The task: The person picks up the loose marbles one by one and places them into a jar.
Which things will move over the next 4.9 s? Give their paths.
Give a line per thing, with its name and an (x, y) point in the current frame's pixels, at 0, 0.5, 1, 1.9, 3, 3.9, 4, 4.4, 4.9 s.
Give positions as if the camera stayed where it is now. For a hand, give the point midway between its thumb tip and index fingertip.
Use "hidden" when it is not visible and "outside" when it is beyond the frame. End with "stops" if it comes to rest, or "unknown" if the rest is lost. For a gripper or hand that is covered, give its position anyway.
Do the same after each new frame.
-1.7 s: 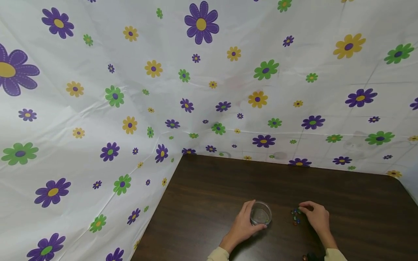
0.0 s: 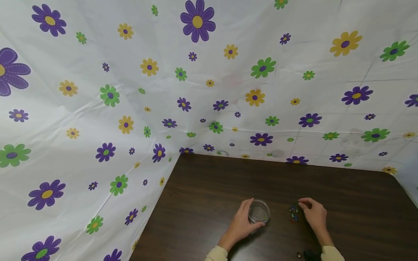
small glass marble: (298, 203) (298, 199) (285, 198) (259, 207) (256, 210) hidden hidden hidden hidden
right hand: (305, 204) (303, 200) (289, 196) (263, 208) (260, 212) (296, 198) (298, 199) (303, 203) (305, 208)

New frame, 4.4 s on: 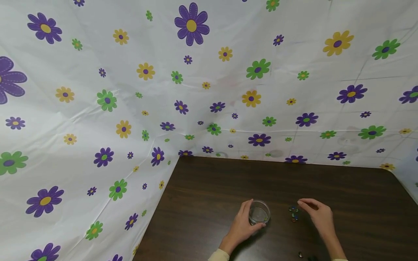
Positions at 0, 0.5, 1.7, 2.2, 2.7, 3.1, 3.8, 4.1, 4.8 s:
small glass marble: hidden hidden (297, 210) (296, 210) (296, 209) (296, 208) (298, 203) (292, 201) (270, 202)
right hand: (303, 202) (305, 207) (303, 210) (301, 211) (301, 210) (301, 210) (304, 204) (296, 201) (274, 202)

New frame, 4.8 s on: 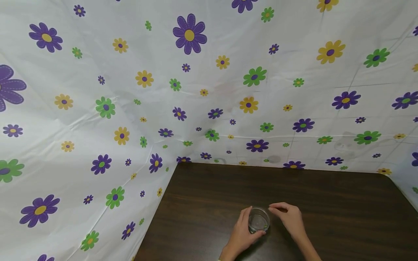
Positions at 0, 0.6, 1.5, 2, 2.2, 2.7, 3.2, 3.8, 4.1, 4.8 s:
small glass marble: (269, 208) (257, 215) (257, 216) hidden hidden hidden hidden hidden hidden hidden
right hand: (273, 208) (261, 217) (260, 218) (263, 215) (266, 212) (285, 206) (297, 209) (298, 212) stops

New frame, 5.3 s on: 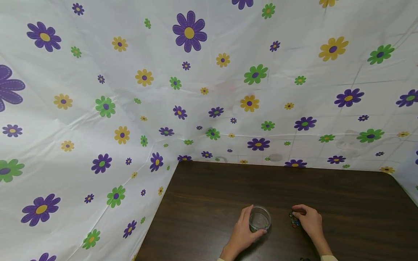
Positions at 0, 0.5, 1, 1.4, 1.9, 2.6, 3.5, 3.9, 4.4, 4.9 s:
small glass marble: (293, 212) (294, 210) (297, 210) (294, 207) (278, 206) (263, 212) (262, 213) (262, 213) (262, 213) hidden
right hand: (298, 212) (300, 211) (303, 211) (298, 208) (282, 206) (267, 213) stops

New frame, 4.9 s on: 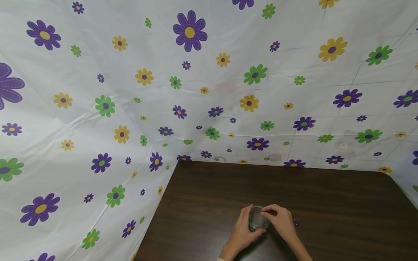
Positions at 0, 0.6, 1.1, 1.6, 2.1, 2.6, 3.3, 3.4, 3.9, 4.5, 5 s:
right hand: (265, 214) (283, 206) (296, 208) (301, 211) (301, 215) (298, 216) (298, 218) (297, 218) (297, 217) (301, 215) (299, 213)

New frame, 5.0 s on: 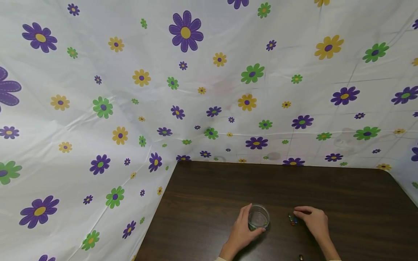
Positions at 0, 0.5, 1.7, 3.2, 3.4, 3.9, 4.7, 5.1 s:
brownish glass marble: (294, 211) (286, 207) (258, 213) (257, 213) (257, 213) (257, 212) (262, 223) (262, 223)
right hand: (299, 211) (290, 207) (261, 216) (261, 215) (261, 215) (261, 215) (278, 205) (296, 209)

